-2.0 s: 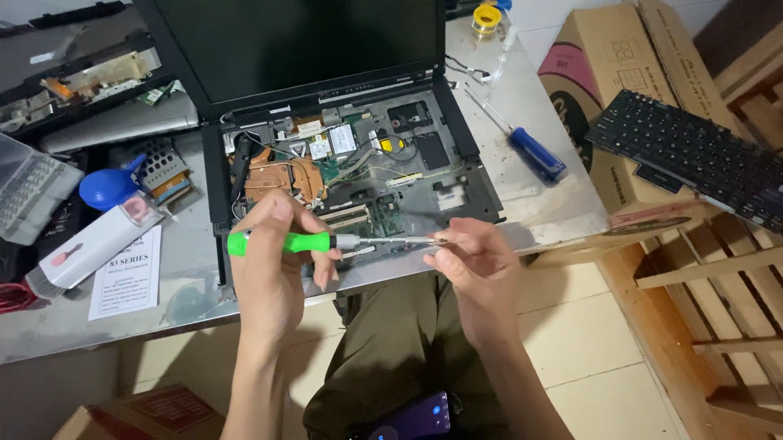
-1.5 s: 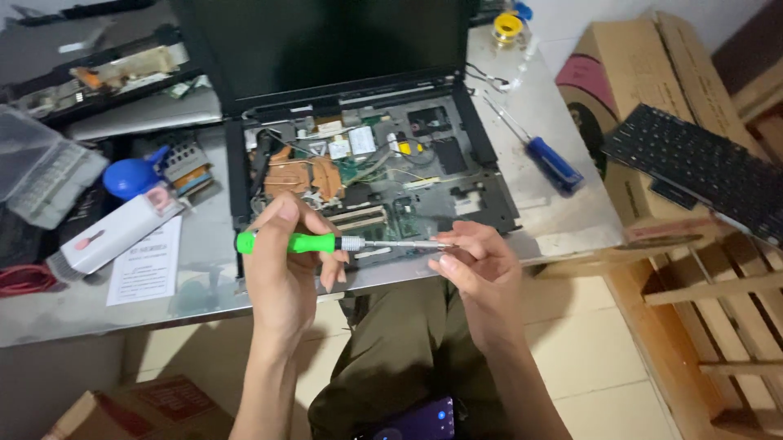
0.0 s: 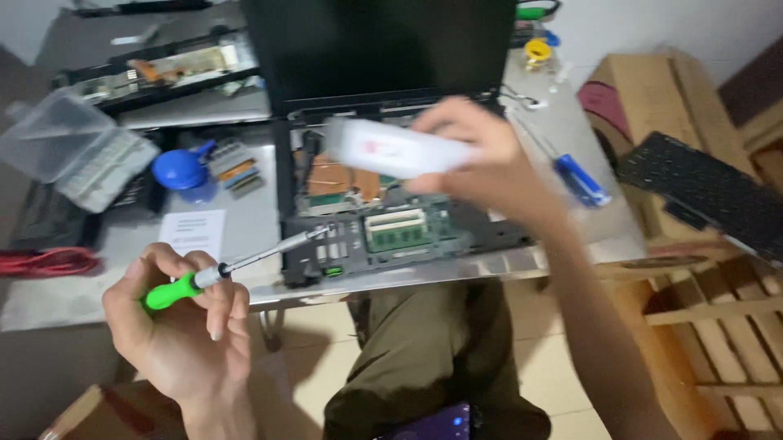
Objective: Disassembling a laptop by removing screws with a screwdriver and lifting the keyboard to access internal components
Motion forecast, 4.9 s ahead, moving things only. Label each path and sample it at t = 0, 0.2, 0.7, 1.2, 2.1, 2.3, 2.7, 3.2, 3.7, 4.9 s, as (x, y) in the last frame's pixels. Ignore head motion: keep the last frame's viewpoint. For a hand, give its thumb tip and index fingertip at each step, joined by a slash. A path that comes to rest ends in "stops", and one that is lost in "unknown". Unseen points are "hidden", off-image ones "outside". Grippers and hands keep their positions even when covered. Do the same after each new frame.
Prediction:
green-handled screwdriver: (223, 271) (326, 237) (391, 222) (412, 204) (496, 125) (498, 122) (524, 126) (528, 128) (541, 129) (573, 120)
long white box with pink print: (401, 149) (640, 116) (629, 105) (597, 131) (613, 222) stops
left hand: (143, 267)/(182, 276) (261, 216)/(293, 235) (345, 192)/(378, 217) (370, 173)/(392, 199) (498, 101)/(491, 114) (507, 96)/(497, 112) (537, 103)/(523, 122) (543, 108)/(526, 125) (557, 111)/(537, 127) (600, 109)/(570, 96)
right hand: (412, 192)/(413, 138) (629, 140)/(676, 130) (573, 114)/(613, 113) (569, 120)/(589, 115) (558, 188)/(539, 167) (556, 189)/(531, 171) (552, 188)/(530, 174) (551, 190)/(532, 174) (550, 190)/(533, 175) (540, 149)/(562, 155)

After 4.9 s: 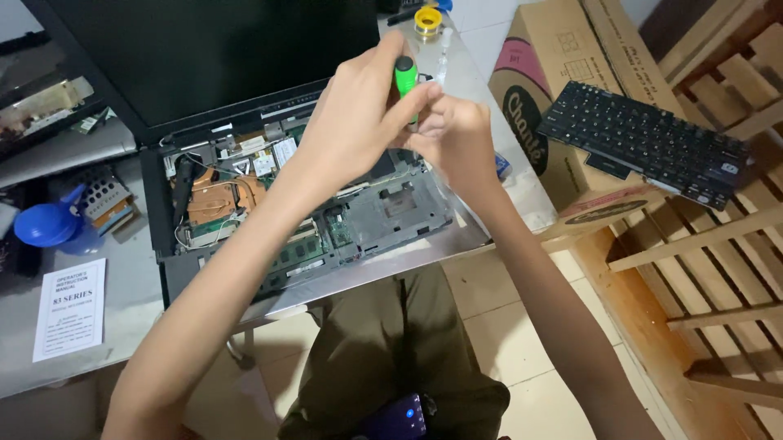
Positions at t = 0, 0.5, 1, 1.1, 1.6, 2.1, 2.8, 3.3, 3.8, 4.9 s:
green-handled screwdriver: (410, 108) (414, 90) (417, 87) (415, 86) (419, 107) (424, 111) (416, 109) stops
left hand: (434, 90)/(398, 81) (436, 88)/(408, 74) (427, 86)/(410, 71) (438, 71)/(409, 64) (435, 73)/(423, 61) (442, 80)/(426, 66) (438, 76)/(424, 54) (432, 70)/(418, 49) (428, 72)/(419, 48) (426, 80)/(413, 61)
right hand: (414, 136)/(433, 139) (412, 134)/(445, 138) (411, 134)/(442, 135) (409, 132)/(439, 136) (407, 127)/(409, 133) (413, 131)/(446, 132) (446, 163)/(419, 155) (438, 161)/(420, 161) (436, 165)/(421, 162) (422, 157)/(422, 154)

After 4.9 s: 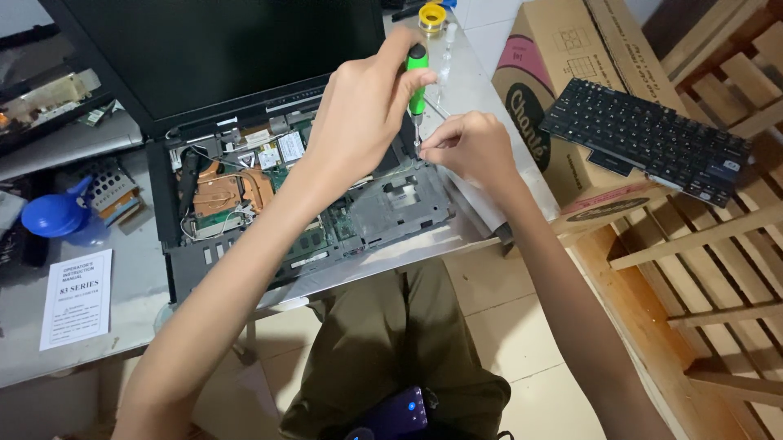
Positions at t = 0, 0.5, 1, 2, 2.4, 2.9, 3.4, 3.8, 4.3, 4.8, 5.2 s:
green-handled screwdriver: (417, 103) (413, 103) (411, 104) (429, 125) (429, 108) (426, 104) (429, 114) (390, 105) (374, 106) (349, 114) (347, 129)
left hand: (431, 70)/(418, 52) (422, 68)/(413, 50) (417, 73)/(409, 57) (438, 112)/(433, 94) (447, 73)/(433, 56) (431, 72)/(445, 40) (460, 84)/(443, 64) (412, 104)/(398, 119) (385, 94)/(387, 108) (341, 94)/(359, 109) (328, 112)/(353, 121)
right hand: (425, 151)/(425, 148) (430, 151)/(425, 151) (429, 151)/(423, 152) (430, 152)/(426, 148) (426, 154)/(421, 137) (416, 131)/(438, 130) (427, 158)/(432, 157) (438, 159)/(420, 152) (429, 166)/(417, 150) (424, 151)/(419, 146) (429, 145)/(420, 143)

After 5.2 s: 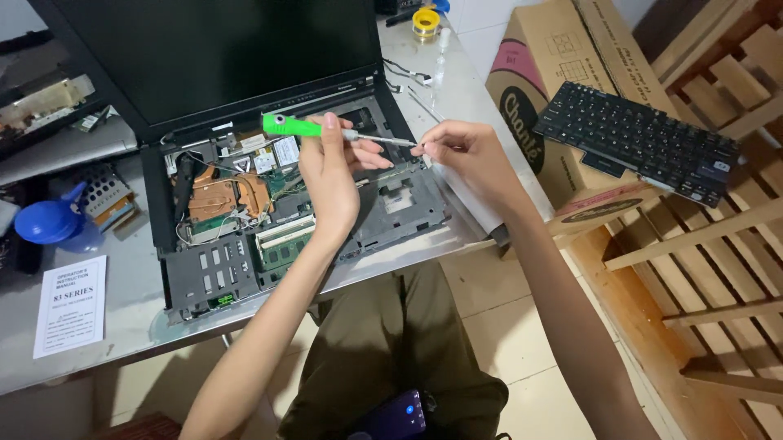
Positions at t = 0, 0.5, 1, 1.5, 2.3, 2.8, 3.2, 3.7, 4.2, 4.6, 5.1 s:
green-handled screwdriver: (343, 133) (347, 134) (359, 143) (361, 136) (366, 117) (378, 115) (380, 116) (394, 114) (419, 96) stops
left hand: (323, 116)/(348, 125) (328, 122)/(351, 127) (351, 136)/(366, 137) (364, 126)/(372, 132) (372, 106)/(377, 120) (389, 105)/(389, 114) (391, 106)/(389, 114) (406, 109)/(401, 110) (435, 95)/(415, 89) (431, 66)/(418, 27) (424, 67)/(410, 35)
right hand: (424, 148)/(414, 146) (424, 143)/(417, 144) (427, 143)/(419, 144) (421, 146)/(417, 150) (427, 141)/(415, 130) (426, 139)/(419, 130) (426, 137)/(418, 135) (418, 156)/(414, 149) (412, 152)/(427, 158) (407, 153)/(421, 158) (407, 154)/(419, 159)

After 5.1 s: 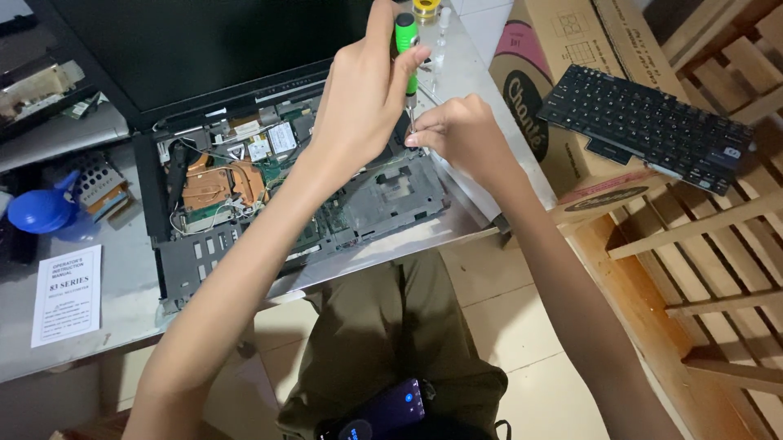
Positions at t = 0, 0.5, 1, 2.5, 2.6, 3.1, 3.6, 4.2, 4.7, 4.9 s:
green-handled screwdriver: (410, 81) (408, 82) (411, 80) hidden hidden (415, 86) (420, 94) (441, 43) (445, 32) (425, 85)
left hand: (421, 47)/(405, 12) (415, 48)/(403, 11) (408, 20)/(421, 15) (416, 79)/(437, 75) (412, 86)/(443, 75) (438, 49)/(431, 47) (436, 61)/(429, 71) (443, 50)/(433, 44) (462, 44)/(434, 20) (413, 56)/(425, 63)

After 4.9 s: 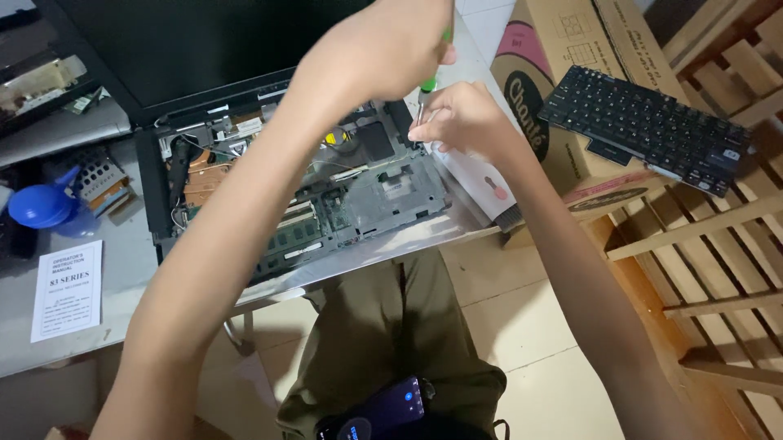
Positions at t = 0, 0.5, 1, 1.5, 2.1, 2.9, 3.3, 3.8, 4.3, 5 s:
left hand: (417, 54)/(429, 62) (456, 46)/(454, 43) (463, 34)/(450, 22) (446, 67)/(411, 72) (449, 65)/(431, 23) (442, 60)/(421, 47) (442, 62)/(419, 48) (457, 71)/(434, 51) (438, 57)/(424, 53) (440, 59)/(420, 50)
right hand: (410, 134)/(420, 141) (409, 140)/(432, 140) (408, 136)/(436, 137) (414, 135)/(425, 152) (417, 129)/(439, 139) (416, 136)/(414, 147) (415, 135)/(410, 144) (417, 137)/(423, 149) (401, 139)/(435, 146) (405, 135)/(421, 142)

